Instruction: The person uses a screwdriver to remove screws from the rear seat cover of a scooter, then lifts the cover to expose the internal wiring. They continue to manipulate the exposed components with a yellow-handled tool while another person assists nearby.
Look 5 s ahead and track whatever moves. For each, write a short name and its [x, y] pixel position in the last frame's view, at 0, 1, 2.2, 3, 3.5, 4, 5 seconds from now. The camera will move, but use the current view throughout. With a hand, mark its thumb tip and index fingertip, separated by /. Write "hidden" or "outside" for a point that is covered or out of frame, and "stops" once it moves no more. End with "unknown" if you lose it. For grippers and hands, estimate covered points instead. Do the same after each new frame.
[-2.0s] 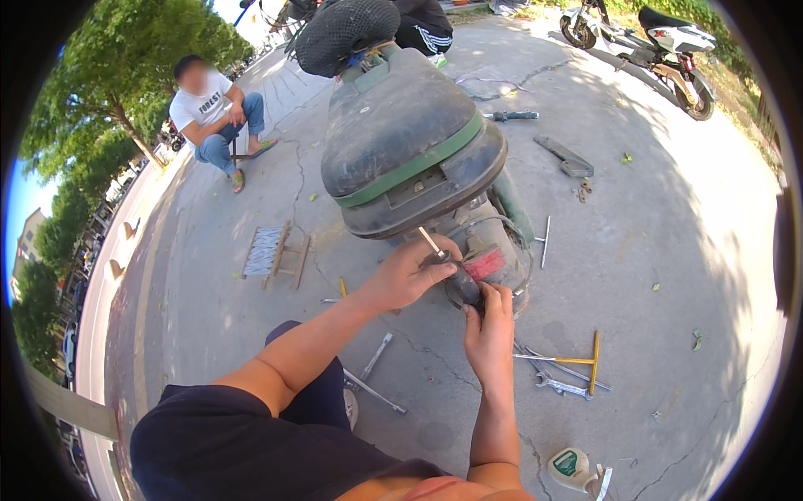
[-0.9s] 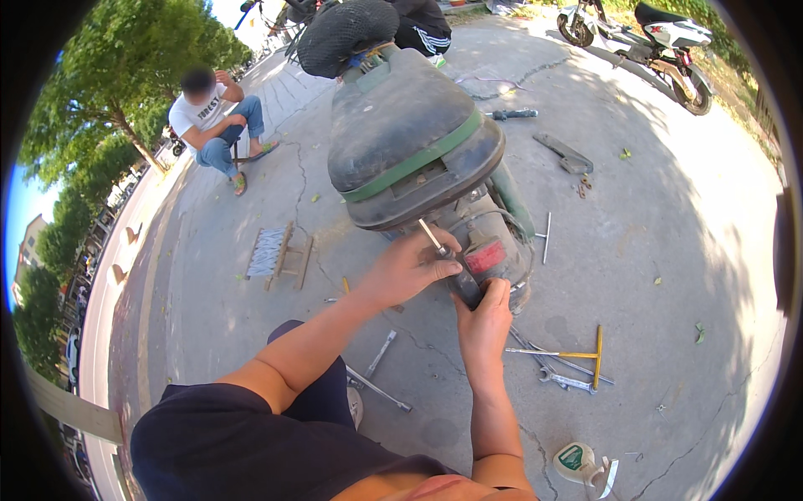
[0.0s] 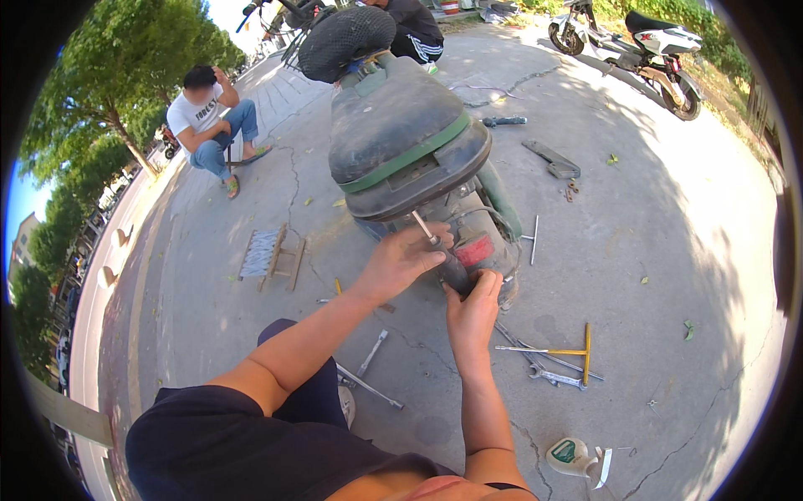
black-handled screwdriver: [442, 252] [447, 254] [440, 262] [458, 267] [458, 260] [521, 294] [453, 380]
left hand: [440, 255]/[444, 232] [440, 257]/[446, 235] [437, 259]/[444, 235] [396, 163]/[426, 94] [391, 145]/[419, 89] [413, 157]/[401, 102] [357, 82]/[376, 90]
right hand: [451, 288]/[475, 269] [455, 289]/[479, 270] [436, 298]/[453, 288] [434, 310]/[451, 293] [435, 307]/[450, 290] [471, 329]/[478, 325] [461, 90]/[473, 81]

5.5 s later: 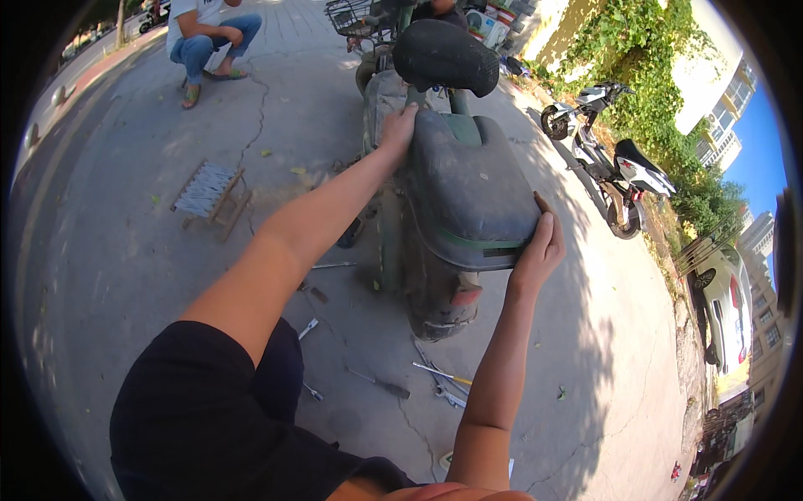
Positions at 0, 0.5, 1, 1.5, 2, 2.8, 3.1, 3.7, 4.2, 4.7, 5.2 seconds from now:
black seat cover with green trim: [472, 183] [470, 181] [474, 187] [476, 188] [470, 174] [486, 186] [486, 174] [483, 167] [527, 167] [578, 246] [571, 311]
left hand: [412, 104]/[419, 112] [414, 100]/[425, 111] [503, 114]/[471, 112] [504, 134]/[481, 121] [484, 106]/[457, 104] [416, 121]/[431, 137] [408, 118]/[435, 125] [414, 120]/[438, 118] [408, 126]/[399, 112] [411, 145]/[397, 125] [495, 219]/[504, 190]
right hand: [549, 213]/[538, 197] [554, 216]/[538, 198] [558, 227]/[544, 205] [549, 221]/[542, 203] [548, 220]/[544, 200] [534, 211]/[542, 198] [545, 167]/[532, 162] [544, 164]/[529, 170] [589, 228]/[571, 210] [608, 310]/[596, 292] [590, 330]/[588, 328]

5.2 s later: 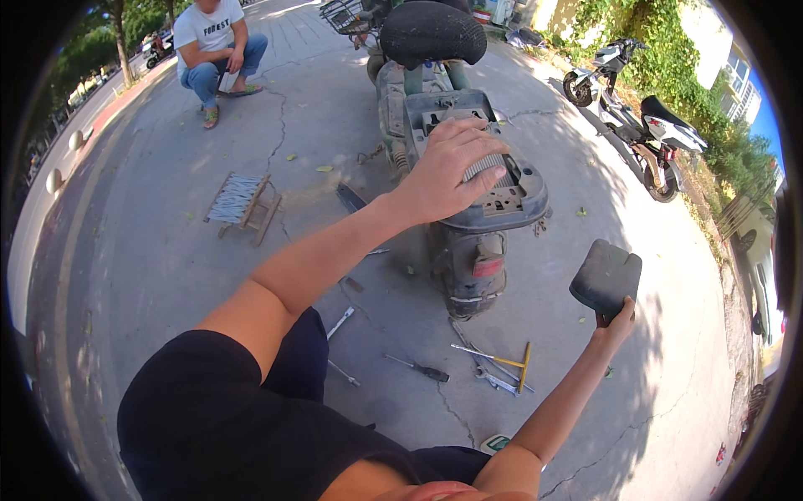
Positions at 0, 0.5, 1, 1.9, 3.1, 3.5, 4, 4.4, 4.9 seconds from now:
black seat cover with green trim: [607, 277] [564, 315] [554, 329] [542, 337] [555, 337] stops
left hand: [497, 179]/[502, 147] [504, 241]/[513, 198] [494, 238]/[509, 198] [492, 239]/[506, 197] [437, 150]/[492, 146] [437, 148]/[498, 147] [439, 150]/[500, 151] [438, 143]/[493, 145] [436, 142]/[492, 137]
right hand: [629, 296]/[628, 294] [590, 324]/[582, 319] [571, 350]/[565, 344] [552, 359]/[547, 356] [509, 209]/[543, 194] stops

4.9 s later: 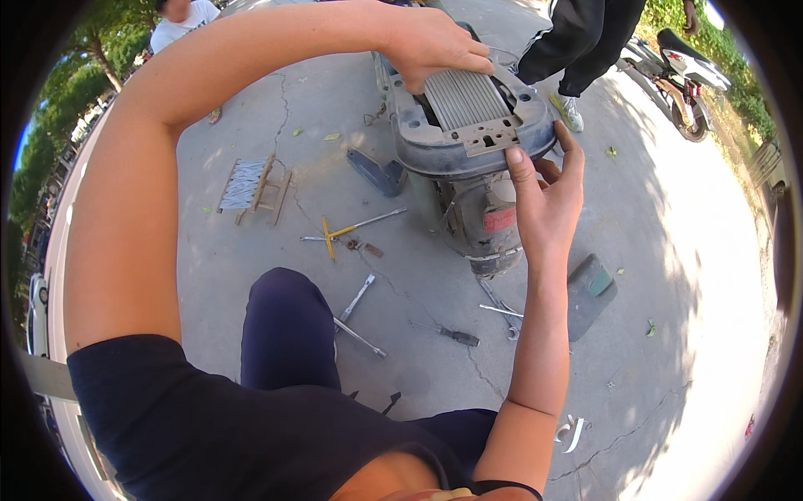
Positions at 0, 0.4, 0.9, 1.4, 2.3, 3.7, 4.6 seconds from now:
finned metal controller box: [463, 95] [464, 73] [468, 5] outside outside stops
left hand: [421, 86]/[485, 70] [407, 61]/[467, 40] [433, 39]/[461, 0] outside [406, 17]/[401, 6] [406, 65]/[394, 46] [411, 67]/[414, 61]
right hand: [507, 148]/[556, 129] [510, 148]/[556, 131] [515, 147]/[558, 131] [513, 147]/[556, 129] [515, 144]/[555, 127] [527, 150]/[567, 131] [531, 151]/[570, 134]

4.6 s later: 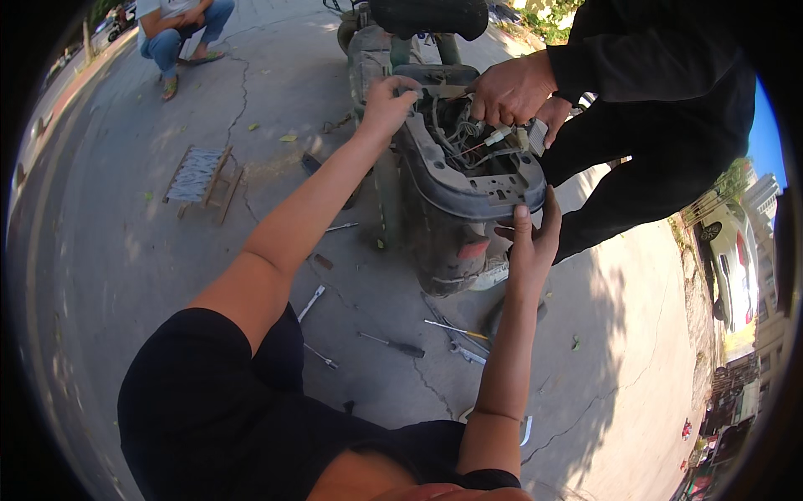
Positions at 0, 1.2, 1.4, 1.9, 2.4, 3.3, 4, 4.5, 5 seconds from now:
left hand: [414, 95]/[416, 89] [408, 89]/[410, 77] [391, 83]/[387, 69] [389, 81]/[382, 66] [386, 78]/[380, 64] [382, 84]/[364, 72] [326, 138]/[313, 133] [319, 197]/[314, 199] [336, 147]/[331, 149]
right hand: [522, 202]/[547, 189] [519, 210]/[547, 196] [501, 256]/[523, 256] [491, 343]/[514, 331] [498, 340]/[517, 328] [469, 352]/[475, 324] [487, 310]/[489, 314] [491, 348]/[491, 354] [524, 272]/[522, 269]

